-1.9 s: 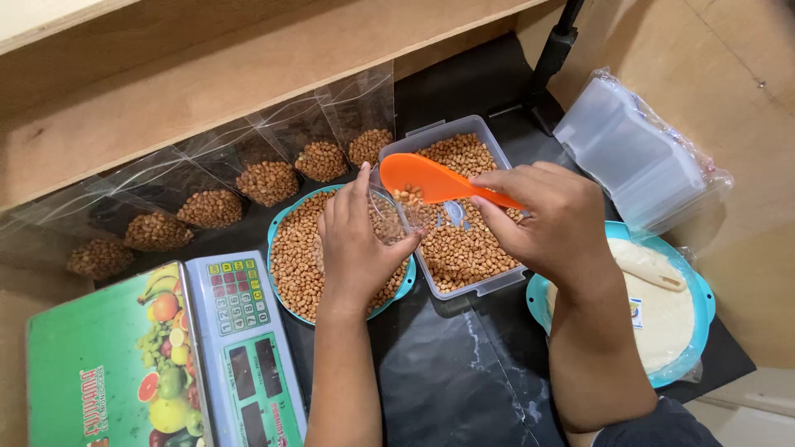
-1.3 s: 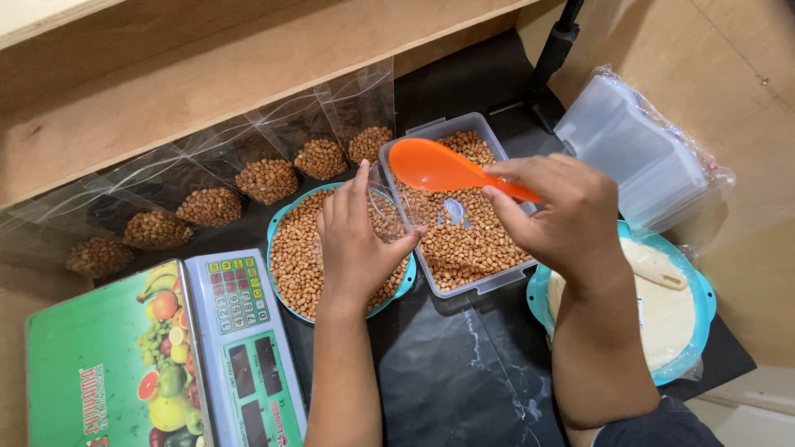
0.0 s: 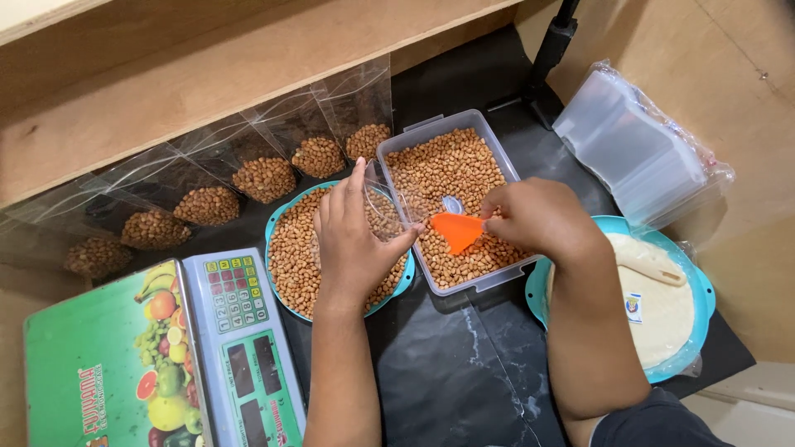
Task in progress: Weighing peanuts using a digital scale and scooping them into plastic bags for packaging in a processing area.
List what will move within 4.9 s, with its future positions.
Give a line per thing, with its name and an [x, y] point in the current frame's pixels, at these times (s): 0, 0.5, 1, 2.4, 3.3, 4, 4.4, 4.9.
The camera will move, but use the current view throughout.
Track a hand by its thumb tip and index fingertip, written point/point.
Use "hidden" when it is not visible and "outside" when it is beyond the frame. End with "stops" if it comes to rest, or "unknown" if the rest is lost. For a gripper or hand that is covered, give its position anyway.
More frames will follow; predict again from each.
orange plastic spoon: [465, 230] [468, 207] [473, 167] [480, 159] [473, 214] [477, 220] [475, 218] [458, 220]
right hand: [493, 226]/[491, 217] [497, 209]/[498, 199] [510, 173]/[513, 167] [513, 174]/[518, 161] [503, 215]/[503, 204] [510, 219]/[508, 210] [506, 219]/[505, 209] [482, 219]/[483, 212]

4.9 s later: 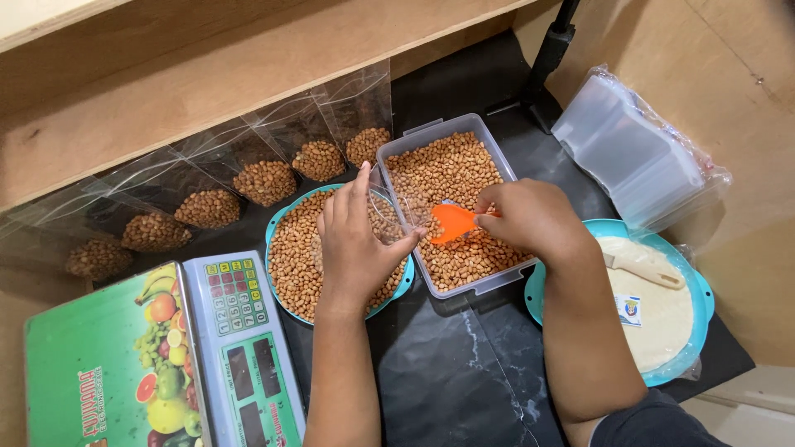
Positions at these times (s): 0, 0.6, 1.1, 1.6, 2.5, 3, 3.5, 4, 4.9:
orange plastic spoon: [460, 222] [462, 219] [471, 198] [462, 161] [427, 191] [443, 172] [469, 166] [463, 209] [475, 247]
right hand: [483, 221]/[485, 214] [492, 216]/[491, 212] [501, 198]/[503, 189] [502, 171]/[502, 164] [460, 201]/[465, 187] [478, 185]/[485, 173] [510, 188]/[495, 168] [510, 219]/[488, 200] [516, 241]/[508, 231]

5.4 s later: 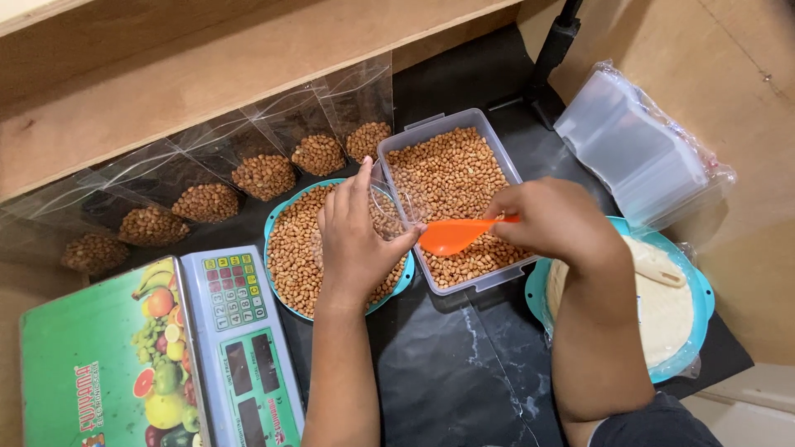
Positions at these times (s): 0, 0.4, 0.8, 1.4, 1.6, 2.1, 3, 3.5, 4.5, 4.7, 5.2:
orange plastic spoon: [460, 233] [487, 166] [450, 193] [465, 214] [467, 197] [472, 208] [493, 206] [478, 215] [454, 215] [455, 214] [473, 180]
right hand: [500, 234]/[494, 221] [513, 179]/[521, 171] [484, 208]/[477, 188] [500, 217]/[493, 202] [509, 209]/[494, 189] [512, 210]/[510, 195] [531, 210]/[532, 205] [512, 212]/[513, 210] [483, 210]/[483, 208] [484, 210]/[484, 208] [512, 195]/[506, 176]

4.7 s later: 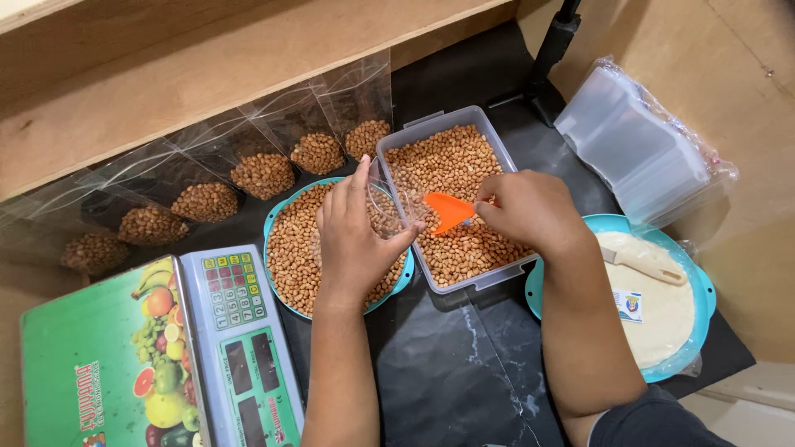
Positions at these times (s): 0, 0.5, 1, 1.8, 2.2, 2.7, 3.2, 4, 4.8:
orange plastic spoon: [455, 211] [473, 177] [466, 211] [501, 215] [472, 210] [470, 186] [480, 166] [449, 188] [456, 170]
right hand: [484, 207]/[484, 205] [512, 191]/[506, 173] [518, 214]/[493, 198] [551, 210]/[538, 194] [525, 211]/[504, 197] [517, 200]/[500, 178] [519, 177]/[513, 170] [474, 201]/[479, 198] [482, 184]/[488, 191]

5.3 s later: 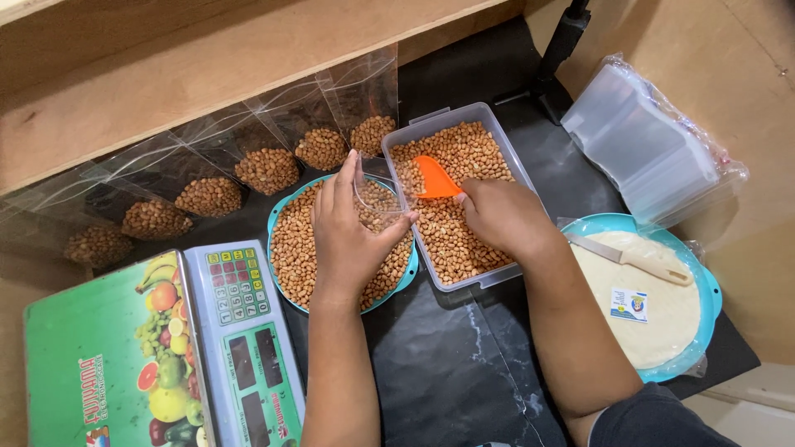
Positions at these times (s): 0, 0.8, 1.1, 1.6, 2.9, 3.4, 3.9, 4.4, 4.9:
orange plastic spoon: [436, 181] [482, 152] [485, 146] [466, 166] [462, 166] [461, 164] [459, 157] [478, 131] [471, 148]
clear zip bag of peanuts: [379, 204] [389, 203] [399, 202] stops
left hand: [418, 219]/[354, 150] [423, 219]/[363, 149] [434, 225]/[383, 152] stops
right hand: [464, 198]/[469, 196] [526, 168]/[523, 170] [535, 161]/[529, 159] [517, 173]/[516, 167] [513, 178]/[514, 164] [512, 180]/[514, 162] [511, 181]/[513, 159] [534, 162]/[541, 145] [519, 172]/[525, 157]

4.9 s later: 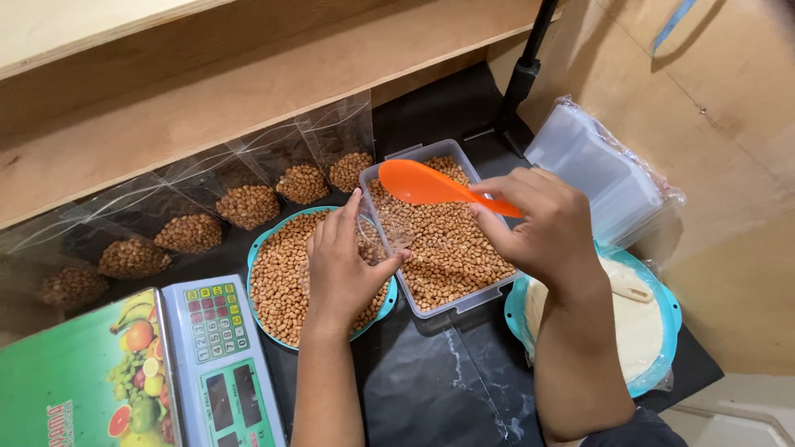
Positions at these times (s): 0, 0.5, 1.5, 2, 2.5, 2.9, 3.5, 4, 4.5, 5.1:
orange plastic spoon: [434, 186] [459, 196] [469, 237] [451, 243] stops
clear zip bag of peanuts: [375, 237] [365, 235] [335, 297] [348, 259] [335, 339] [373, 324] [451, 275] [322, 317] outside [18, 423]
left hand: [408, 257]/[356, 190] [402, 257]/[344, 186] [268, 311]/[321, 205] [398, 290]/[319, 196] [382, 381]/[241, 282] [371, 402]/[319, 319] [466, 366]/[443, 302] [371, 380]/[346, 331] outside outside
right hand: [477, 206]/[481, 192] [498, 207]/[500, 201] [507, 233]/[512, 227] [443, 307]/[424, 210] [391, 414]/[313, 325] [438, 386]/[382, 343] [515, 351]/[430, 315] [377, 335]/[342, 280] [77, 428]/[56, 409] [68, 390]/[62, 379]

